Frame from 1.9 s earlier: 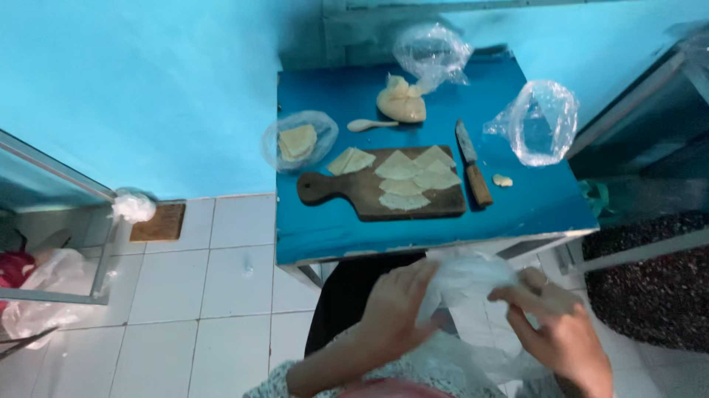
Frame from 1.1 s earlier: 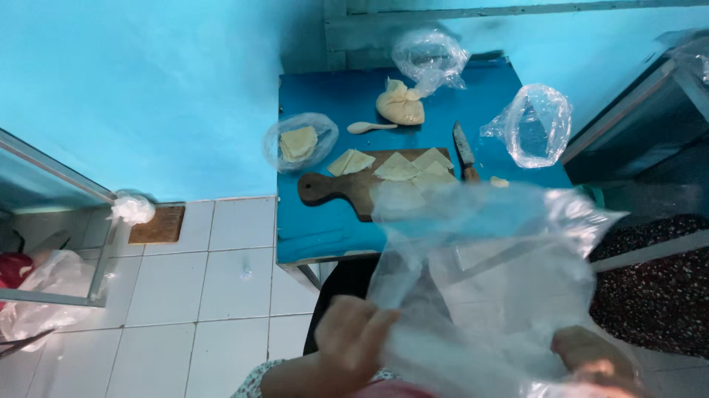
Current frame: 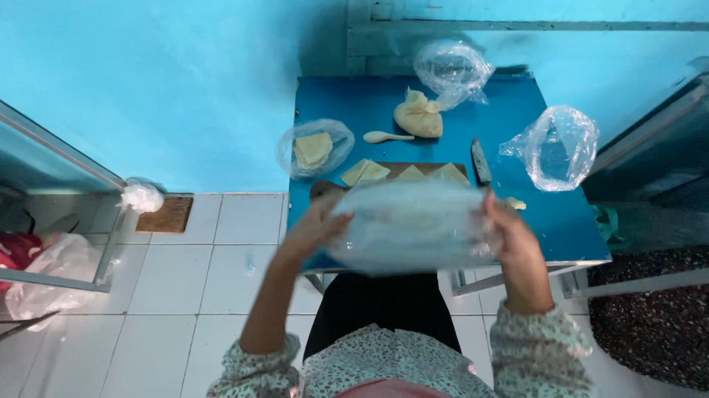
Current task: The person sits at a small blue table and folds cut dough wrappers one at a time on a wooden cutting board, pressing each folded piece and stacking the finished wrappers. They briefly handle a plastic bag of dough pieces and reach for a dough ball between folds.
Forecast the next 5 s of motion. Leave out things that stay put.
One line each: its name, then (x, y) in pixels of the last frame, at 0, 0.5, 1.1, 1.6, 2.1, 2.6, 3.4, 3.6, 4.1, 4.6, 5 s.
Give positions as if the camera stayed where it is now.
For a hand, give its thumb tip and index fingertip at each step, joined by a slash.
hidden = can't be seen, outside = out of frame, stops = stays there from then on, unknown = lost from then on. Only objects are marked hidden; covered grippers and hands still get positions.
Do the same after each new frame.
large translucent plastic bag: (412, 227) (379, 122) (362, 75) (355, 91) (354, 82) (356, 70) stops
small clear plastic bag with rolled rim: (452, 71) (452, 71) (452, 71) (452, 71) (452, 71) (452, 71) (452, 71) (452, 71) (446, 71) (465, 81) (481, 99)
left hand: (348, 215)/(350, 200) (350, 114)/(350, 96) (359, 51)/(364, 29) (351, 136)/(348, 83) (377, 106)/(377, 98) (371, 172)/(373, 156) (351, 227)/(343, 192) (350, 225)/(343, 192) (334, 204)/(330, 185) (271, 172)/(254, 167) (297, 176)/(281, 170)
right hand: (494, 210)/(482, 219) (428, 119)/(448, 86) (370, 120)/(357, 107) (345, 135)/(348, 130) (383, 106)/(380, 102) (474, 148)/(486, 153) (491, 175)/(487, 171) (499, 170)/(512, 180) (450, 59)/(469, 22) (474, 128)/(471, 99) (492, 128)/(497, 128)

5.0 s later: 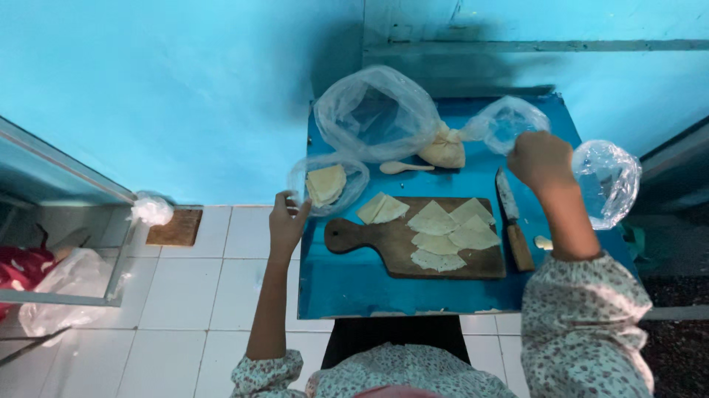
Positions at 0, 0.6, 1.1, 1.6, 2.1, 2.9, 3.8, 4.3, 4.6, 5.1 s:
plastic bag of dough wrappers: (328, 184) (330, 181) (340, 177) (343, 180) (343, 177) (336, 180) stops
triangular dough wrapper: (474, 234) (474, 234) (474, 234) (474, 234) (474, 234) (470, 237) (455, 236) (472, 238) (465, 249) (471, 250)
left hand: (310, 201)/(294, 194) (298, 197)/(307, 162) (324, 208)/(343, 201) (361, 216)/(357, 182) (335, 201)/(352, 179) (385, 207)/(383, 200) (444, 236)/(448, 225) (460, 241)/(460, 234) (455, 245)/(458, 240) (425, 248)/(427, 235)
right hand: (518, 153)/(524, 153) (357, 175)/(363, 166) (363, 163)/(361, 142) (379, 190)/(364, 184) (466, 215)/(461, 207) (480, 235)/(481, 225) (465, 247)/(464, 236) (478, 254)/(496, 240) (472, 255)/(475, 249) (499, 252)/(490, 251)

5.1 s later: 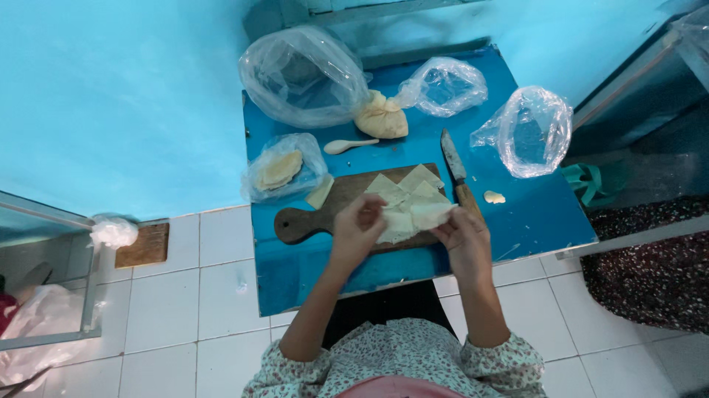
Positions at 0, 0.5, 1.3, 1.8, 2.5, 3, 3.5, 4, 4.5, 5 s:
triangular dough wrapper: (431, 214) (417, 225) (386, 204) (398, 187) (422, 181) (421, 181) (422, 177) (423, 181) stops
triangular dough wrapper: (394, 222) (330, 221) stops
left hand: (385, 220)/(384, 206) (392, 227)/(401, 212) (371, 206)/(373, 191) (381, 185)/(385, 173) (403, 186)/(407, 173) (402, 178)/(398, 172) (417, 178)/(414, 168) (409, 179)/(407, 168) (414, 185)/(411, 174) (423, 183)/(421, 167)
right hand: (459, 212)/(450, 212) (437, 235)/(437, 227) (396, 199)/(399, 192) (410, 179)/(412, 168) (435, 185)/(443, 172) (442, 206)/(446, 199) (440, 174)/(442, 172) (439, 183)/(443, 170) (428, 186)/(438, 172) (429, 188)/(432, 172)

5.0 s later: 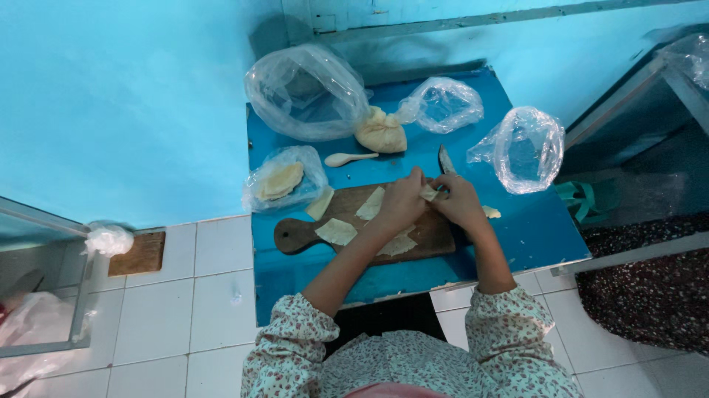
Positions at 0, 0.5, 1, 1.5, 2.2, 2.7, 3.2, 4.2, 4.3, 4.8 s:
small stack of cut dough wrappers: (320, 203) (320, 203) (320, 203) (320, 203) (320, 203) (326, 189) (313, 194) (332, 214) (330, 215) (332, 228)
triangular dough wrapper: (429, 192) (379, 209) (345, 225) (347, 221) (344, 213) (385, 200) (329, 230) (343, 235) stops
triangular dough wrapper: (336, 232) (336, 232) (338, 233) (339, 233) (340, 218) (382, 205) (327, 234) (343, 238) (343, 238) hidden
triangular dough wrapper: (429, 193) (379, 211) (344, 227) (347, 224) (344, 214) (385, 201) (329, 232) (343, 237) (343, 237) hidden
left hand: (423, 195)/(421, 180) (370, 202)/(364, 173) (333, 220)/(331, 199) (336, 230)/(326, 217) (338, 206)/(329, 189) (335, 198)/(329, 194) (309, 188)/(313, 184) (336, 217)/(331, 202) (342, 223)/(333, 207) (329, 246)/(330, 242)
right hand: (429, 200)/(432, 184) (389, 203)/(389, 198) (349, 224)/(354, 212) (349, 230)/(353, 207) (349, 223)/(350, 208) (395, 200)/(388, 194) (347, 243)/(337, 228) (347, 207)/(343, 202) (346, 207)/(342, 203) (364, 232)/(359, 228)

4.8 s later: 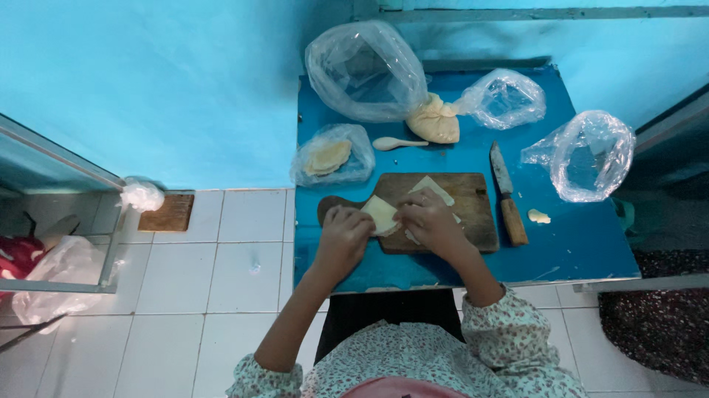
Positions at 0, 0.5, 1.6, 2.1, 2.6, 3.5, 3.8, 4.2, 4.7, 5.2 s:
small stack of cut dough wrappers: (379, 213) (385, 214) (358, 181) (337, 149) (327, 152) stops
triangular dough wrapper: (383, 220) (387, 219) (359, 186) (338, 152) hidden hidden hidden hidden hidden hidden
left hand: (368, 231)/(370, 227) (381, 226)/(365, 203) (347, 183)/(353, 162) (324, 148)/(331, 126) (374, 199)/(370, 178) (376, 242)/(365, 204) (391, 234)/(387, 212) (404, 230)/(404, 224) (402, 230)/(404, 221) (403, 226)/(408, 220)
right hand: (404, 222)/(399, 217) (433, 219)/(427, 210) (463, 242)/(459, 233) (459, 247)/(456, 240) (546, 242)/(550, 238) (494, 220)/(508, 206) (456, 227)/(461, 220) (453, 235)/(454, 222) (451, 230)/(451, 224) (450, 226)/(453, 222)

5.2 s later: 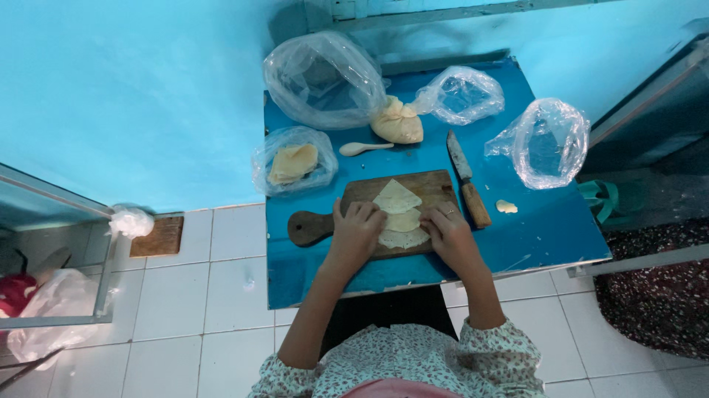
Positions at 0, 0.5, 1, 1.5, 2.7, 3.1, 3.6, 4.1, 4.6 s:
thin lacy dough wrapper: (403, 238) (403, 238) (403, 238) (401, 240) (404, 242) (399, 241) (404, 223) (395, 201) (396, 206)
left hand: (379, 227)/(382, 220) (382, 225)/(382, 223) (376, 233)/(378, 223) (383, 250)/(380, 246) (389, 253)/(385, 236) (396, 260)/(389, 238) (394, 227)/(391, 218) (380, 202)/(384, 199) (380, 217)/(379, 208)
right hand: (423, 222)/(425, 219) (425, 216)/(427, 213) (427, 225)/(424, 218) (421, 248)/(423, 241) (416, 251)/(418, 238) (414, 248)/(414, 241) (418, 230)/(416, 214) (414, 208)/(410, 204) (418, 211)/(411, 205)

